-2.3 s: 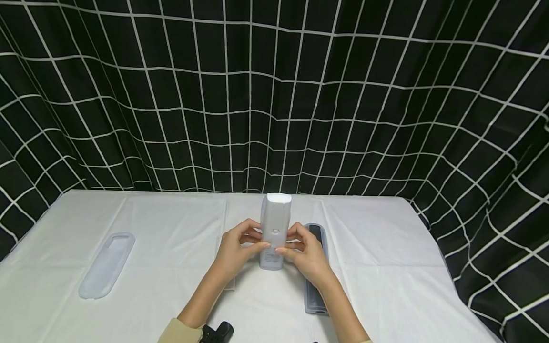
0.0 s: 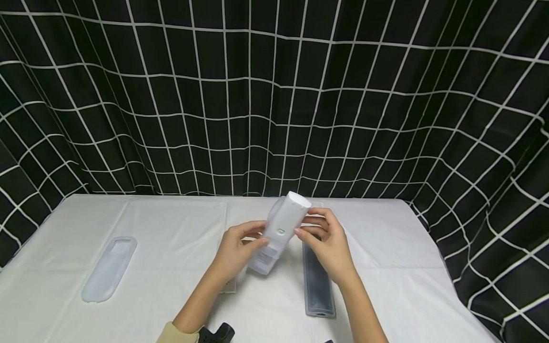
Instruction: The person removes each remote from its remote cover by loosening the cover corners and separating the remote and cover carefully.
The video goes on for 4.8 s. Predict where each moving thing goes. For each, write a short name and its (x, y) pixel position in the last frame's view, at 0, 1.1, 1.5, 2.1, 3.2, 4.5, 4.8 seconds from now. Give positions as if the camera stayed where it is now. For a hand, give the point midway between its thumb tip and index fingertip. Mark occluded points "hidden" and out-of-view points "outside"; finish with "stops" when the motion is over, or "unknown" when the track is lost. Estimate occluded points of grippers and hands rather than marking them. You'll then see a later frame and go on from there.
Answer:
long white remote: (278, 235) (277, 238) (276, 238) (283, 228) stops
long translucent remote cover: (274, 241) (271, 241) (271, 240) (277, 229) stops
left hand: (281, 226) (280, 226) (278, 226) (269, 222) (259, 217) (250, 210) (250, 211)
right hand: (310, 217) (312, 215) (316, 219) (325, 215) (320, 222) stops

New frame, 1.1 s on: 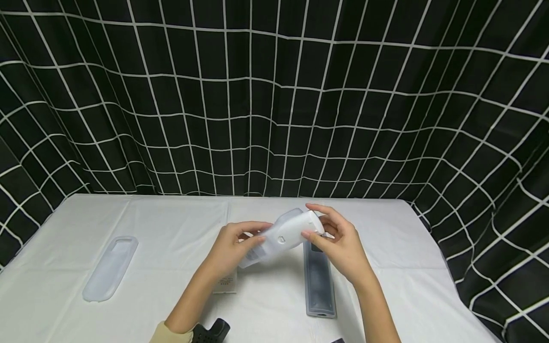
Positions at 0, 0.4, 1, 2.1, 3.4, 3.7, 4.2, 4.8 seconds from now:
long white remote: (277, 239) (277, 239) (283, 229) stops
long translucent remote cover: (271, 242) (271, 241) (277, 230) stops
left hand: (281, 226) (279, 227) (270, 223) (260, 217) (251, 211) stops
right hand: (313, 216) (317, 220) (326, 215) (321, 222) stops

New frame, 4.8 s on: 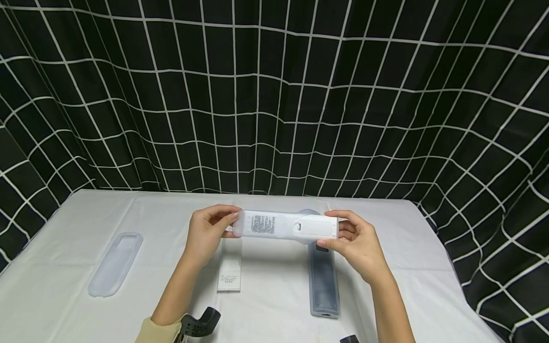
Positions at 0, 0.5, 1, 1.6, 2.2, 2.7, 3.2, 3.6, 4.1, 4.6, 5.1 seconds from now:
long white remote: (290, 226) (292, 225) (293, 226) (296, 225) (298, 225) (298, 225) (302, 225) (304, 226) (299, 228) stops
long translucent remote cover: (280, 225) (280, 224) (280, 225) (279, 224) (276, 223) (274, 224) (274, 224) (275, 224) (269, 226) stops

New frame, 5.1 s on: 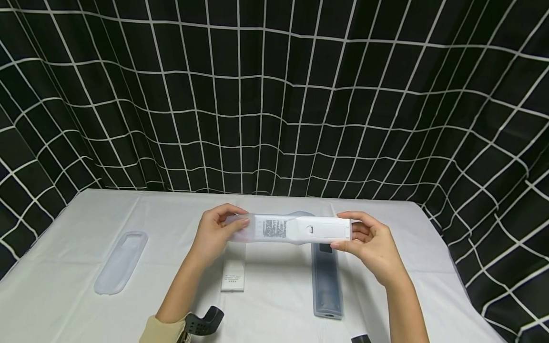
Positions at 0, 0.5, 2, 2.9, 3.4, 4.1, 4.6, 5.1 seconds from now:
long white remote: (303, 229) (305, 228) (311, 228) (320, 219) (329, 222) (328, 228) stops
long translucent remote cover: (272, 228) (270, 227) (262, 227) (272, 230) (282, 245) (287, 266) (290, 269) (293, 272)
left hand: (263, 214) (260, 213) (254, 214) (262, 223) (274, 240) (297, 248) (299, 251) (301, 255)
right hand: (342, 226) (343, 225) (348, 226) (359, 206) (369, 204) (364, 202) (355, 203) (355, 204)

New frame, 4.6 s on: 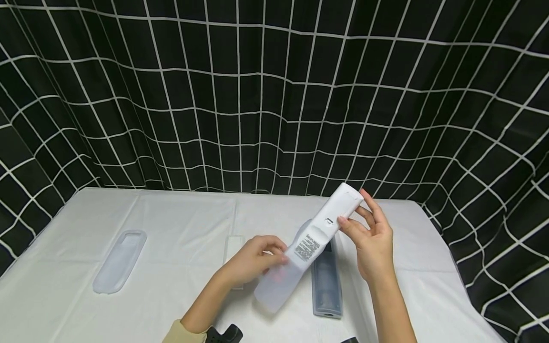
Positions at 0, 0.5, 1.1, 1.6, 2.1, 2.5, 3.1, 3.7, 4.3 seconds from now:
long white remote: (325, 225) (326, 226) (333, 224) (338, 220) (344, 218) (349, 218) (351, 218) (338, 225) (323, 233)
long translucent remote cover: (289, 268) (292, 271) (293, 271) (292, 270) (291, 269) (290, 270) (286, 264) (278, 254) (270, 249)
left hand: (299, 250) (300, 254) (299, 255) (298, 255) (297, 255) (296, 256) (294, 252) (287, 243) (279, 238)
right hand: (355, 202) (355, 203) (362, 203) (369, 201) (373, 199) (380, 198) (381, 198) (367, 201) (348, 206)

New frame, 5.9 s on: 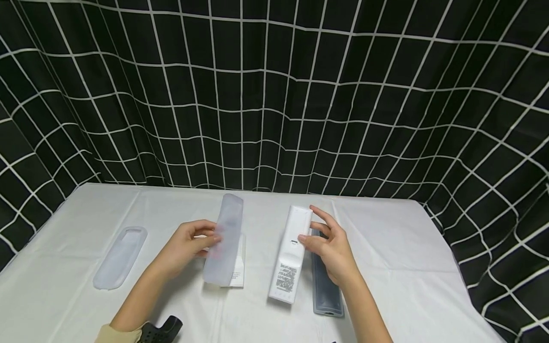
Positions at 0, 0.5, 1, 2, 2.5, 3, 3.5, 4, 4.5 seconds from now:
long white remote: (292, 252) (285, 258) (281, 263) (280, 265) stops
long translucent remote cover: (225, 239) (210, 243) (195, 248) (170, 259) (163, 261) (159, 262) stops
left hand: (238, 228) (224, 232) (211, 235) (190, 244) (181, 247) (175, 248) (172, 248) (170, 247) (176, 242)
right hand: (315, 217) (308, 221) (302, 226) (298, 229) (297, 231) (296, 231) (296, 232) (298, 233) (301, 231)

